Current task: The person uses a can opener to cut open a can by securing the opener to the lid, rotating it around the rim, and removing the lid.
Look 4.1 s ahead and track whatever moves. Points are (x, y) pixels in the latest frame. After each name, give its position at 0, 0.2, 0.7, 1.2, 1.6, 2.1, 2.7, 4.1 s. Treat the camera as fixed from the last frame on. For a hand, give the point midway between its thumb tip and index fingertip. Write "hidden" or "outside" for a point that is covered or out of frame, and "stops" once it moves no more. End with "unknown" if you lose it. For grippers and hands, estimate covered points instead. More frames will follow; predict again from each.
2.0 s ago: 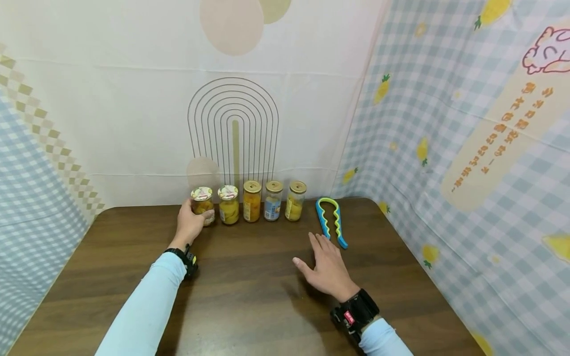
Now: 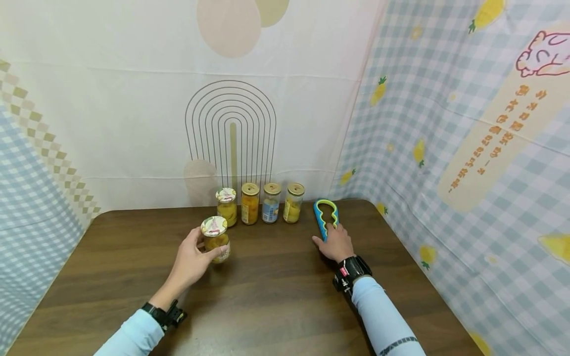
glass jar of yellow fruit with white label: (216, 244) (218, 248) (221, 249) (224, 250) (224, 250) (228, 251) (229, 251) (244, 253)
white patterned jar lid: (214, 226) (215, 230) (219, 232) (221, 233) (222, 234) (226, 234) (228, 233) (245, 235)
blue and green jar opener: (328, 220) (328, 220) (327, 219) (327, 219) (326, 220) (332, 222) (337, 219) (282, 220)
left hand: (221, 235) (222, 239) (226, 241) (228, 242) (229, 243) (232, 243) (234, 242) (250, 243)
right hand: (324, 230) (325, 232) (329, 235) (329, 237) (330, 238) (336, 240) (343, 239) (300, 252)

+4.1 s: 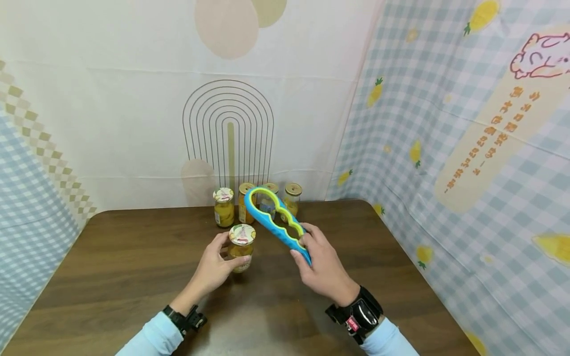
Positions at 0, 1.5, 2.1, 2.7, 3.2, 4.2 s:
glass jar of yellow fruit with white label: (241, 253) (246, 257) (250, 261) (252, 269) (254, 273) (248, 269)
white patterned jar lid: (242, 234) (253, 235) (257, 238) (257, 244) (258, 247) (267, 237)
blue and green jar opener: (279, 220) (253, 236) (254, 238) (253, 244) (255, 247) (263, 237)
left hand: (247, 243) (256, 247) (259, 251) (260, 256) (263, 260) (255, 260)
right hand: (297, 252) (279, 261) (281, 250) (282, 246) (283, 248) (291, 241)

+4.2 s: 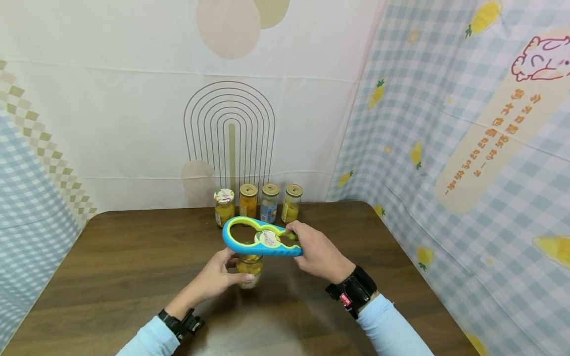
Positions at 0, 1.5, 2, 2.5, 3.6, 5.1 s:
glass jar of yellow fruit with white label: (249, 270) (203, 240) (198, 232) (196, 227) (198, 213) (198, 214)
white patterned jar lid: (268, 238) (283, 238) (285, 238) (285, 238) (280, 237) (277, 237)
blue and green jar opener: (265, 238) (280, 238) (282, 238) (282, 238) (277, 237) (274, 237)
left hand: (256, 261) (207, 231) (202, 224) (201, 219) (201, 208) (224, 243)
right hand: (293, 242) (304, 246) (305, 245) (305, 245) (300, 246) (296, 244)

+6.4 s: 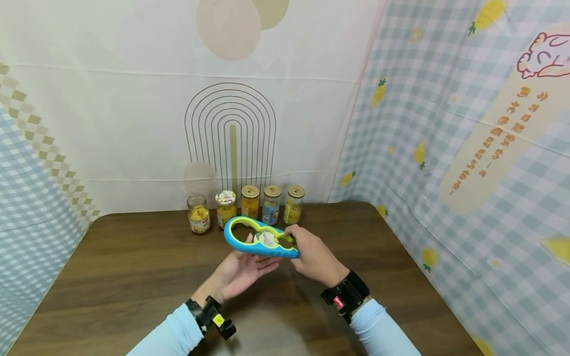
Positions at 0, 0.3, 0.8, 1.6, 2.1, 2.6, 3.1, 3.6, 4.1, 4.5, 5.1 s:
white patterned jar lid: (266, 239) (267, 240) (267, 241) (265, 244) (257, 256) (235, 267) (221, 268) (207, 271) (202, 274) (203, 273) (200, 269)
blue and green jar opener: (263, 238) (262, 239) (262, 240) (263, 236) (281, 233) (288, 233) stops
left hand: (264, 236) (264, 233) (264, 233) (266, 235) (263, 256) (245, 266) (229, 266) (213, 272) (209, 277) (208, 279) (204, 273)
right hand: (288, 245) (286, 246) (287, 246) (290, 242) (306, 242) stops

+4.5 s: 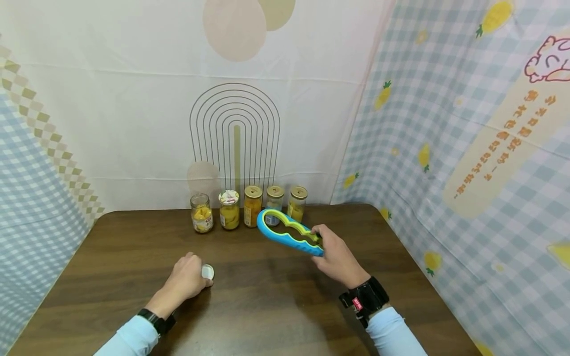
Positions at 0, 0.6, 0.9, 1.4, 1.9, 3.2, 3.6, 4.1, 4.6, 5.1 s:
white patterned jar lid: (206, 272) (203, 268) (202, 261) (198, 244) (197, 243) (192, 246) stops
left hand: (210, 278) (207, 272) (206, 265) (203, 248) (201, 246) (210, 251) (225, 269) (229, 272) (230, 268) (230, 249)

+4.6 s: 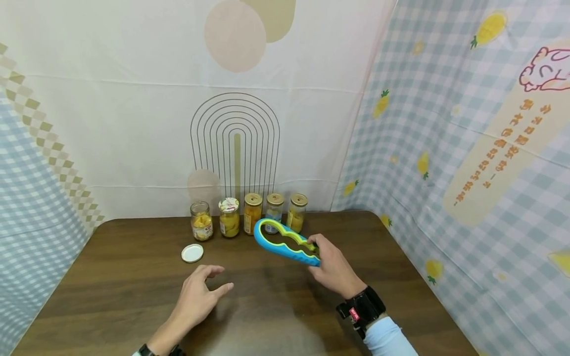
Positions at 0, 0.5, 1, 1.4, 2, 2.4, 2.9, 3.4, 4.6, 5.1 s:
blue and green jar opener: (288, 242) (289, 242) (290, 243) (290, 243) (288, 244) (288, 245) (288, 245) (286, 244) (281, 240) (275, 240)
jar of yellow fruit with patterned lid: (230, 218) (230, 218) (230, 218) (229, 217) (230, 216) (230, 217) (231, 218) (231, 223) (263, 249) (270, 254)
left hand: (230, 276) (230, 256) (229, 225) (229, 217) (231, 214) (231, 215) (232, 215) (232, 219) (268, 248) (276, 252)

